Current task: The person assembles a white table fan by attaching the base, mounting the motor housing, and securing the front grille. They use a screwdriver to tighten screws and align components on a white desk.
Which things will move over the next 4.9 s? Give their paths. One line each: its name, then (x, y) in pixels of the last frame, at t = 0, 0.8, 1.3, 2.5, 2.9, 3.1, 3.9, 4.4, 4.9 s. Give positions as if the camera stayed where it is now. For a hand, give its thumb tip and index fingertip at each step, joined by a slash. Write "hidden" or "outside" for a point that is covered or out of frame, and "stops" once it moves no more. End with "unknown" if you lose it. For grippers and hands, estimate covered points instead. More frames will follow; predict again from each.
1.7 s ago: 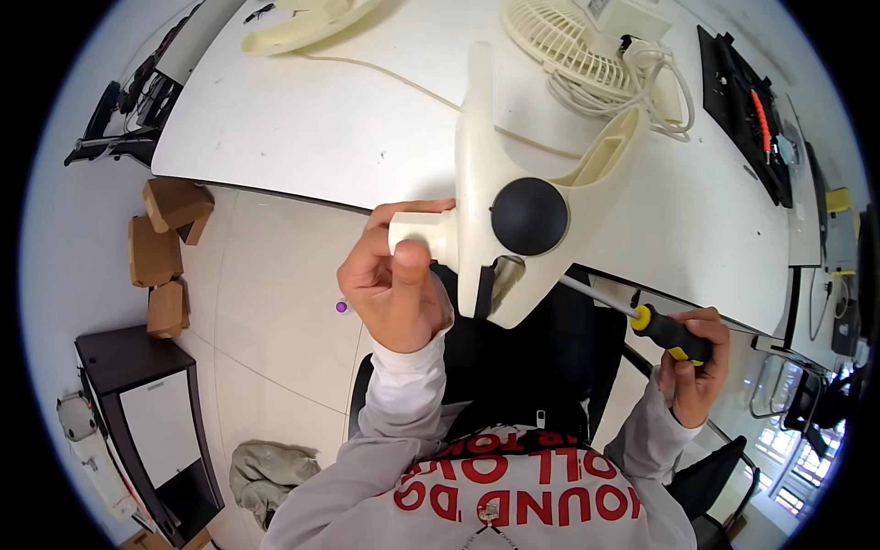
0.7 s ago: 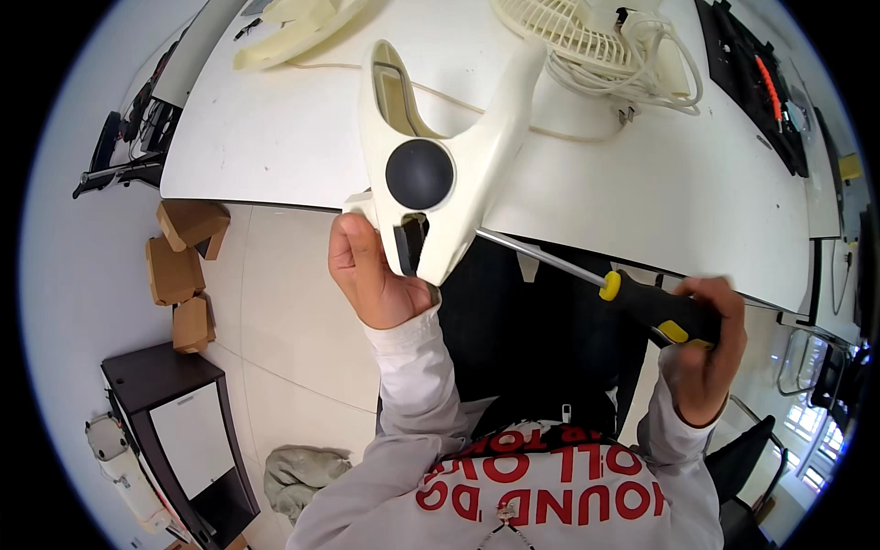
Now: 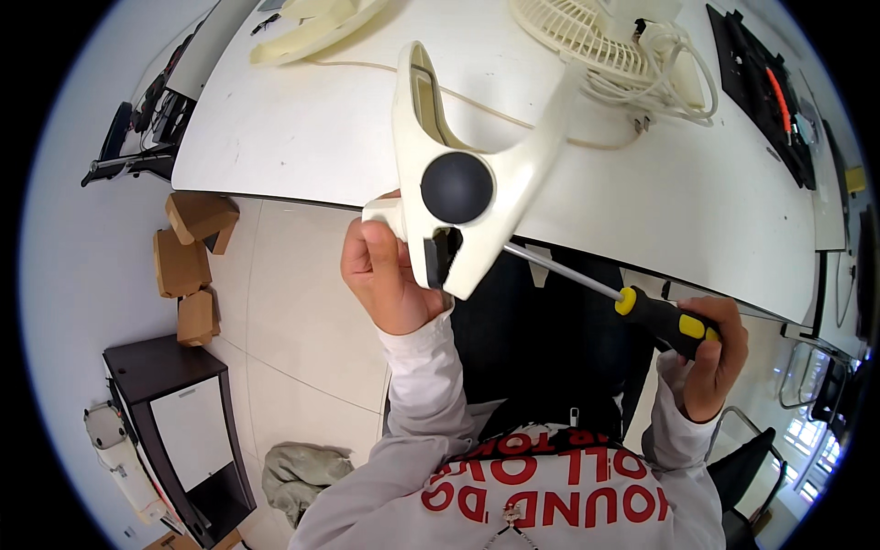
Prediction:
cream fan clamp base with black pivot cap: (461, 179) (685, 215) (769, 338) (752, 326) (731, 313) (735, 315) (675, 256) (479, 169) (437, 184)
black and yellow screwdriver: (627, 301) (703, 328) hidden hidden hidden hidden hidden (653, 317) (646, 295)
left hand: (358, 226)/(401, 201) (612, 351)/(545, 296) (725, 420)/(705, 413) (715, 414)/(733, 398) (710, 415)/(712, 404) (715, 417)/(709, 410) (676, 356)/(631, 330) (358, 216)/(406, 188) (325, 261)/(373, 220)
right hand: (686, 360)/(688, 303) (715, 324)/(695, 298) (660, 325)/(641, 304) (623, 309)/(604, 297) (624, 306)/(605, 296) (628, 307)/(608, 299) (660, 340)/(637, 321) (695, 417)/(771, 374) (725, 383)/(762, 297)

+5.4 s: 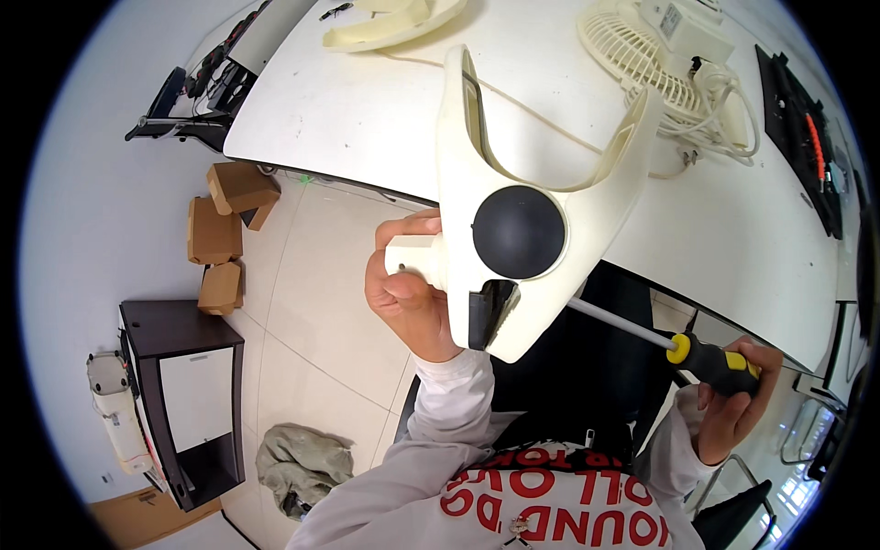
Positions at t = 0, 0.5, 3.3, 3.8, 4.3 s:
cream fan clamp base with black pivot cap: (517, 220) (497, 211) (496, 158) (479, 159) (476, 159)
left hand: (376, 289)/(443, 230) (376, 272)/(439, 235) (433, 195)/(456, 208) (420, 201)/(446, 203) (414, 201)/(440, 208)

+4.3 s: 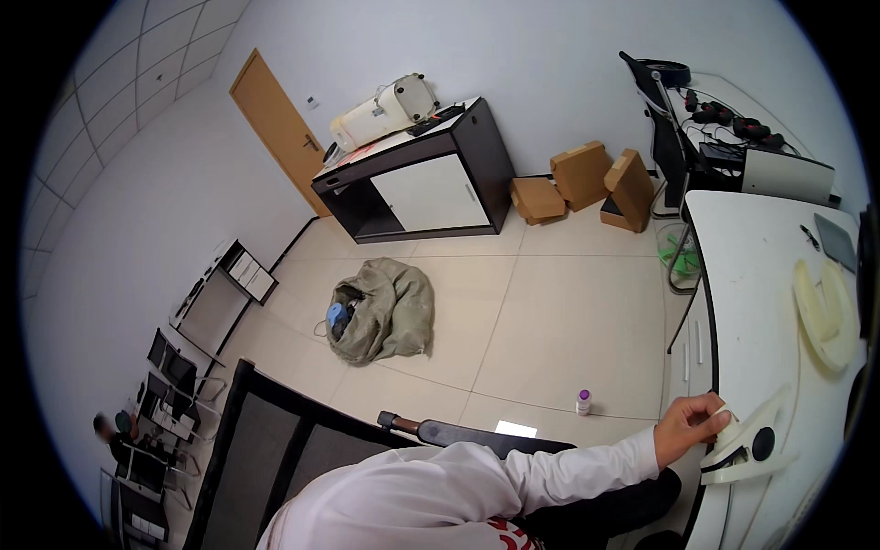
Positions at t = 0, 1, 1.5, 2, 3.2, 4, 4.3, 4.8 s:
cream fan clamp base with black pivot cap: (753, 441) (734, 457) (746, 416) (743, 416) (740, 417) (750, 448) (748, 451) (741, 440)
black and yellow screwdriver: hidden outside outside (728, 544) (725, 536) outside outside outside
left hand: (725, 413)/(719, 429) (700, 428)/(696, 435) (716, 396)/(716, 380) (715, 398)/(710, 382) (710, 399)/(704, 392) (713, 440)/(721, 430) (712, 434)/(720, 428) (710, 421)/(715, 419)

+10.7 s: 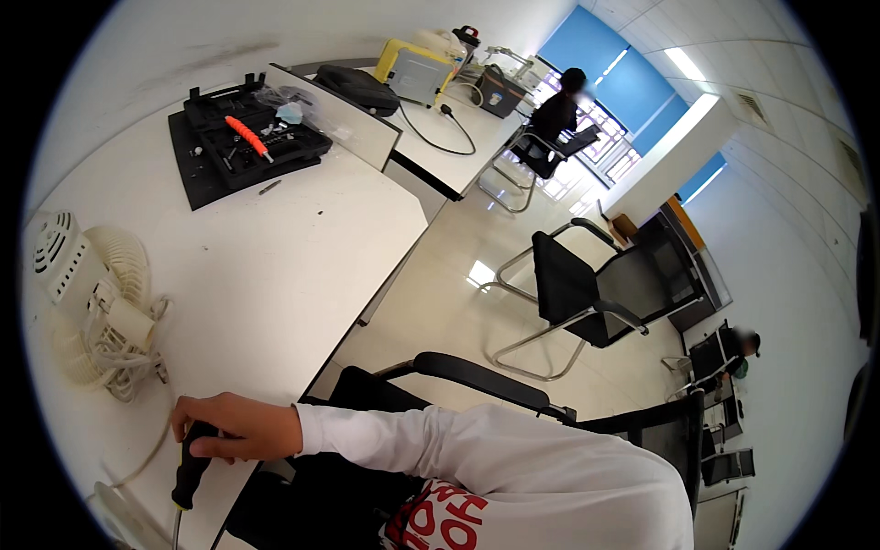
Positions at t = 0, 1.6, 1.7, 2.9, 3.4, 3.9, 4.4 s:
right hand: (207, 454)/(191, 437) (193, 448)/(199, 440) (194, 447)/(200, 440) (221, 392)/(188, 393) (224, 433)/(196, 434) (216, 386)/(188, 406) (225, 381)/(206, 390)

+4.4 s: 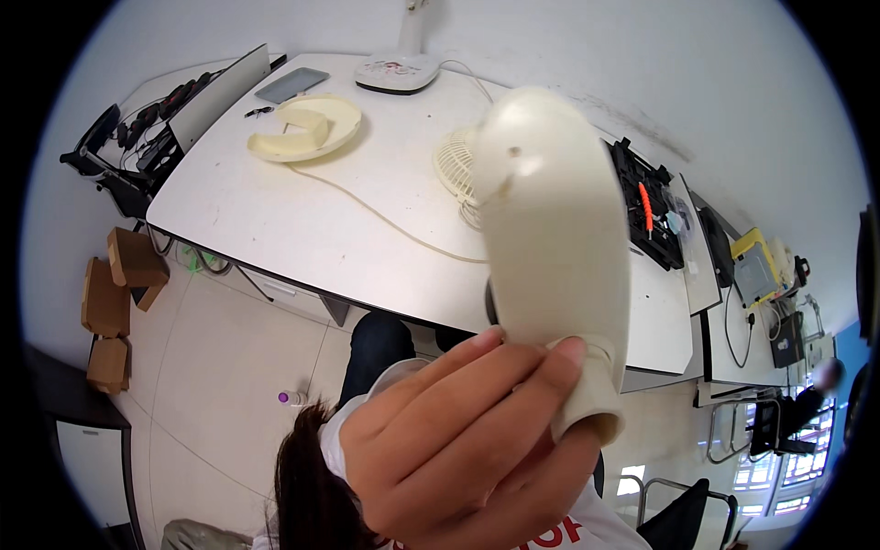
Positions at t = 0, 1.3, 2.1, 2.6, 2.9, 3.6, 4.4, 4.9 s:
cream fan clamp base with black pivot cap: (557, 254) (570, 257) (531, 260) (570, 267) (531, 242) (416, 236) (314, 246) hidden
black and yellow screwdriver: hidden hidden hidden hidden hidden (516, 300) (429, 276) (420, 276)
left hand: (550, 410)/(561, 424) (557, 411)/(564, 430) (543, 422)/(551, 435) (558, 427)/(571, 441) (531, 395)/(521, 398) (412, 321)/(400, 308) (286, 271)/(282, 259) unknown
right hand: (535, 293)/(514, 282) (538, 301)/(526, 272) (556, 309)/(542, 287) (556, 297)/(529, 281) (558, 287)/(525, 284) (555, 290)/(531, 281) (494, 266)/(483, 275) (475, 276)/(471, 285)

